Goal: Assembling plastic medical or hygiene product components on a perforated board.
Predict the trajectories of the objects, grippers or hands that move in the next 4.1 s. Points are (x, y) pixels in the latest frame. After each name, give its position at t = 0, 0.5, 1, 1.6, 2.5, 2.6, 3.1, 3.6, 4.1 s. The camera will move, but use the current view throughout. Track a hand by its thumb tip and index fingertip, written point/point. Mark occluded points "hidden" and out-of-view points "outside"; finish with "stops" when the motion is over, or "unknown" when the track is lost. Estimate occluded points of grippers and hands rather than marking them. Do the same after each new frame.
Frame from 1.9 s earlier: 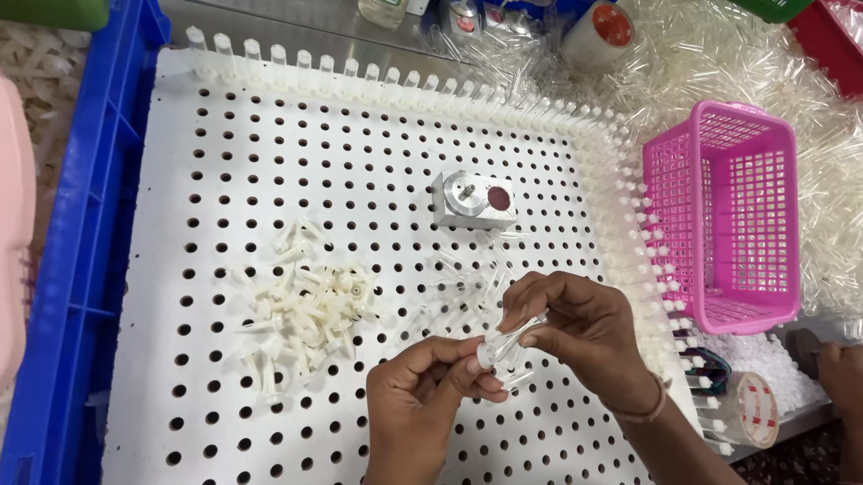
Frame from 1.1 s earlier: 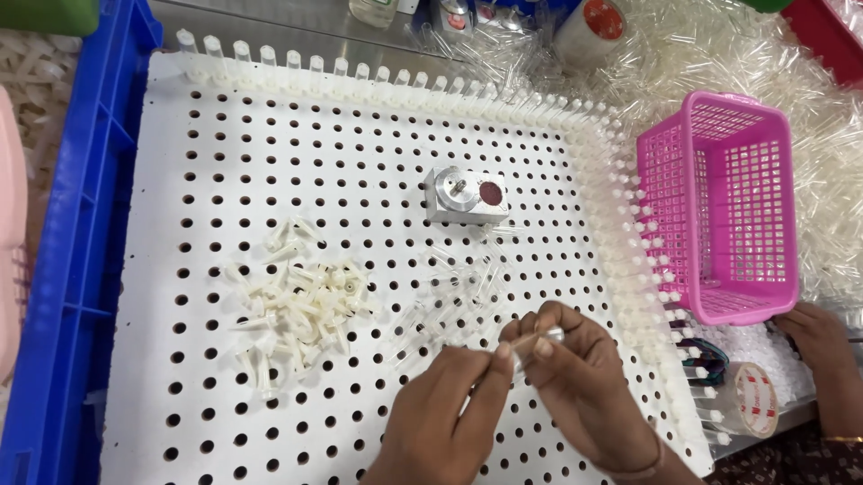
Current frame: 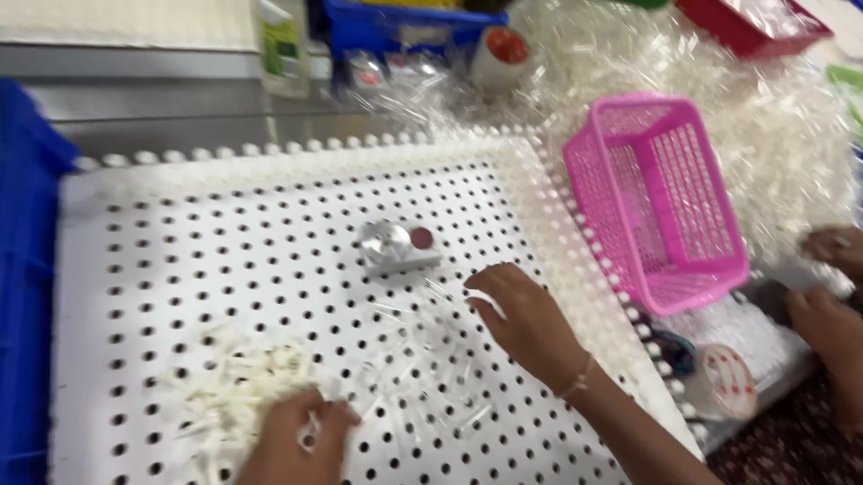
clear plastic tube: (440, 291) (418, 254) (422, 206) (429, 221) (427, 358) (434, 363) (445, 356) (591, 313) (657, 378)
white plastic nozzle insert: (310, 431) hidden hidden (428, 414) (399, 386) (408, 382) (417, 373) hidden hidden
right hand: (478, 302)/(476, 285) (452, 284)/(437, 253) (421, 218)/(422, 195) (426, 238)/(425, 214) (438, 365)/(431, 343) (442, 367)/(436, 344) (447, 374)/(448, 351) (585, 322)/(593, 299) (650, 386)/(662, 370)

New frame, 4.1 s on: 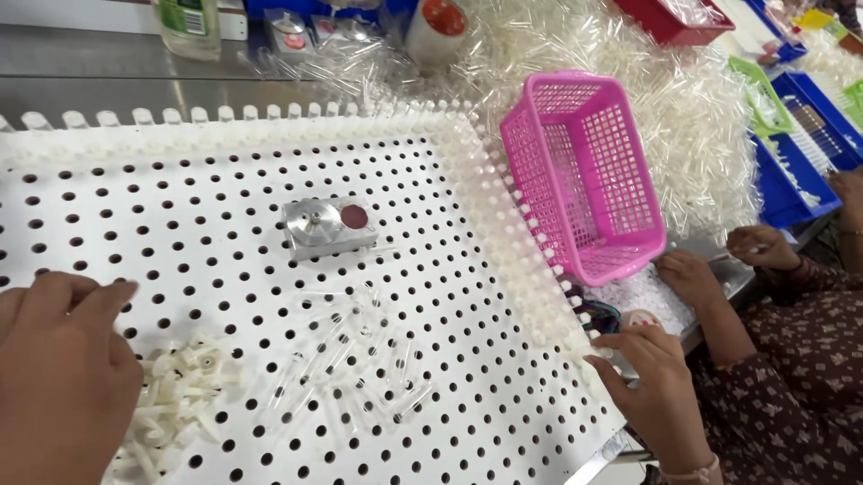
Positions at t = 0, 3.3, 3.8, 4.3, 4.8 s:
clear plastic tube: hidden (360, 209) (362, 276) (370, 369) (382, 323)
white plastic nozzle insert: hidden hidden (340, 388) (365, 386) (363, 338)
right hand: (590, 360)/(600, 344) (368, 213)/(358, 189) (371, 272)/(361, 255) (383, 375)/(376, 355) (404, 305)/(396, 291)

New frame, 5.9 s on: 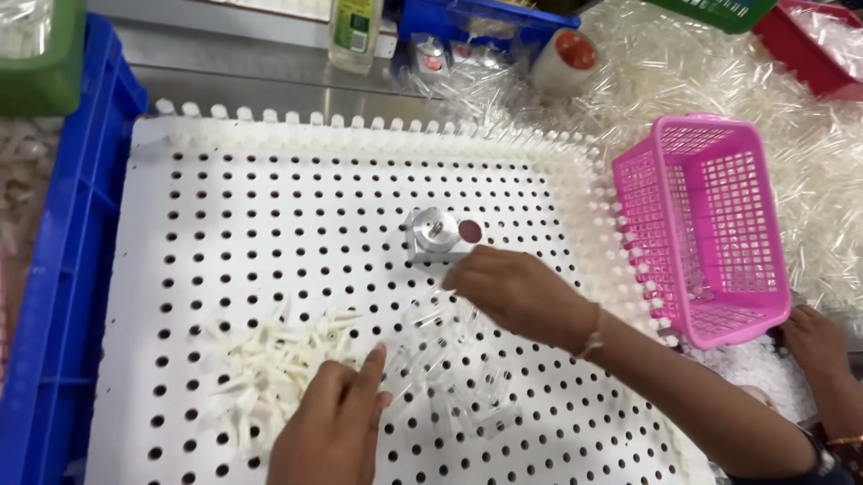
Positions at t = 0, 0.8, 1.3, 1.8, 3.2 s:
clear plastic tube: hidden (492, 245) (486, 250) (474, 238) (476, 368)
white plastic nozzle insert: hidden hidden hidden (443, 433) (454, 384)
left hand: (379, 403)/(380, 361) (431, 461)/(429, 448) (440, 470)/(440, 453) (432, 464)/(442, 439) (443, 390)/(444, 388)
right hand: (461, 292)/(451, 283) (494, 248)/(484, 235) (496, 252)/(488, 244) (480, 243)/(468, 227) (486, 363)/(485, 355)

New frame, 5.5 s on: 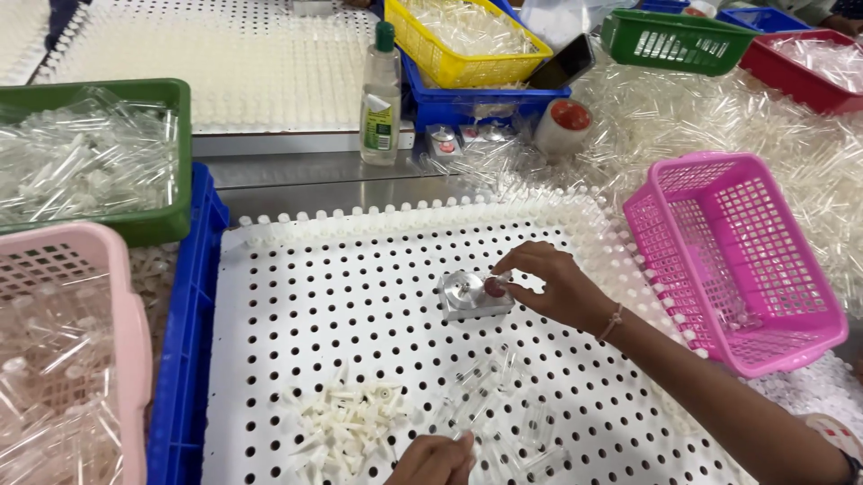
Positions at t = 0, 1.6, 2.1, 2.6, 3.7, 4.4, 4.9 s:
clear plastic tube: (500, 280) (523, 398) (568, 314) (506, 273) (483, 404) (587, 216) hidden
white plastic nozzle insert: (468, 439) (471, 432) (482, 451) (492, 469) (472, 418) hidden hidden
left hand: (465, 446)/(458, 453) (459, 436)/(464, 426) unknown
right hand: (508, 290)/(499, 272) (546, 390)/(534, 382) (595, 310)/(579, 296) (514, 280)/(508, 262) (499, 410)/(486, 396) (579, 223)/(581, 210) (525, 280)/(527, 260)

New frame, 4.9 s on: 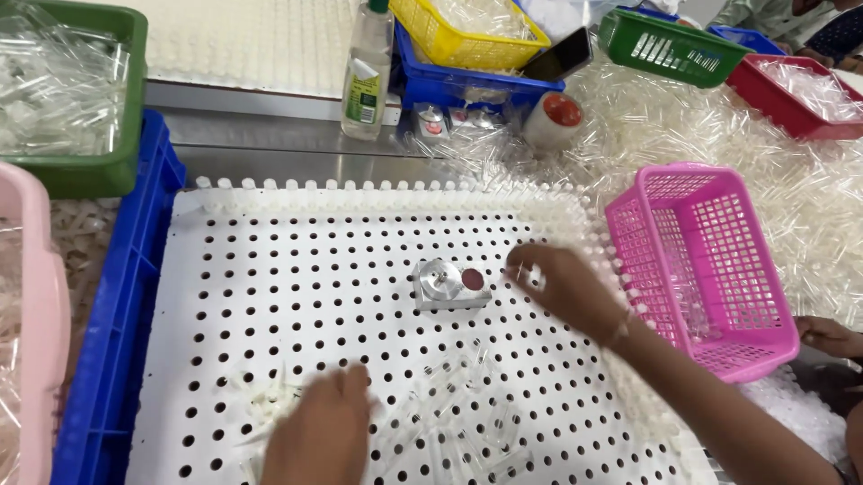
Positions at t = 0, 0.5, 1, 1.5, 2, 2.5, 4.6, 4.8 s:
clear plastic tube: hidden (469, 352) (482, 272) (478, 305) (481, 379) (493, 306) hidden hidden
white plastic nozzle insert: hidden hidden (441, 428) (445, 392) (457, 393) (473, 323) hidden hidden
left hand: (369, 407)/(357, 371) (422, 463)/(408, 451) (437, 449)/(444, 435) (434, 401)/(440, 383) (444, 397)/(452, 386) (409, 397)/(426, 348) unknown
right hand: (506, 279)/(511, 259) (482, 360)/(477, 346) (488, 277)/(482, 261) (487, 310)/(477, 292) (488, 387)/(478, 371) (508, 313)/(506, 304) (489, 283)/(486, 263) (490, 289)/(485, 271)

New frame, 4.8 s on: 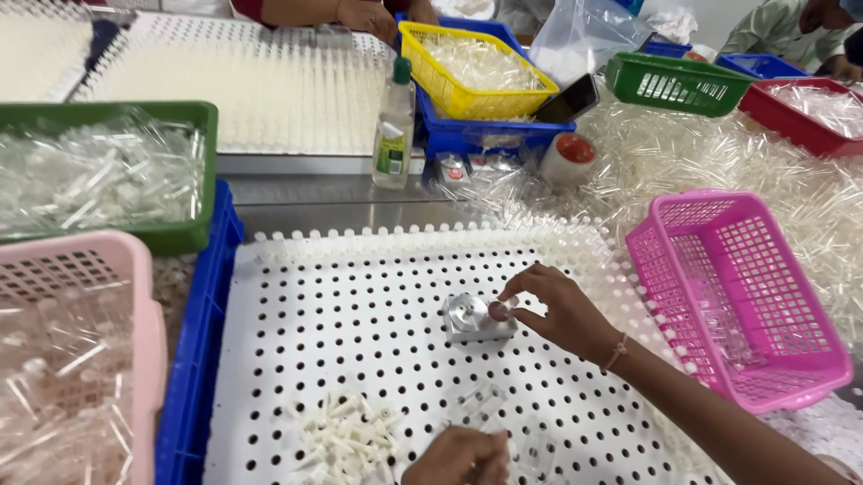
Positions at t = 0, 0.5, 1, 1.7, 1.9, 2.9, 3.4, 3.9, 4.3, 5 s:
clear plastic tube: (506, 304) (514, 307) (511, 369) (536, 306) (592, 247) hidden hidden hidden hidden hidden
white plastic nozzle insert: (504, 442) (491, 392) (484, 383) (521, 318) hidden hidden hidden hidden hidden hidden
clear plastic tube: hidden hidden hidden hidden hidden hidden (489, 324) (507, 297) (500, 353) (503, 389)
left hand: (503, 451)/(503, 446) (479, 393)/(483, 385) (474, 388)/(480, 378) (431, 378)/(434, 342) (348, 390)/(344, 362) unknown
right hand: (513, 315)/(507, 298) (515, 319)/(507, 302) (520, 375)/(515, 363) (540, 311)/(537, 299) (583, 255)/(587, 241) (515, 329)/(511, 310) (490, 340)/(482, 327) (510, 304)/(498, 286) (506, 355)/(500, 340) (512, 391)/(509, 382)

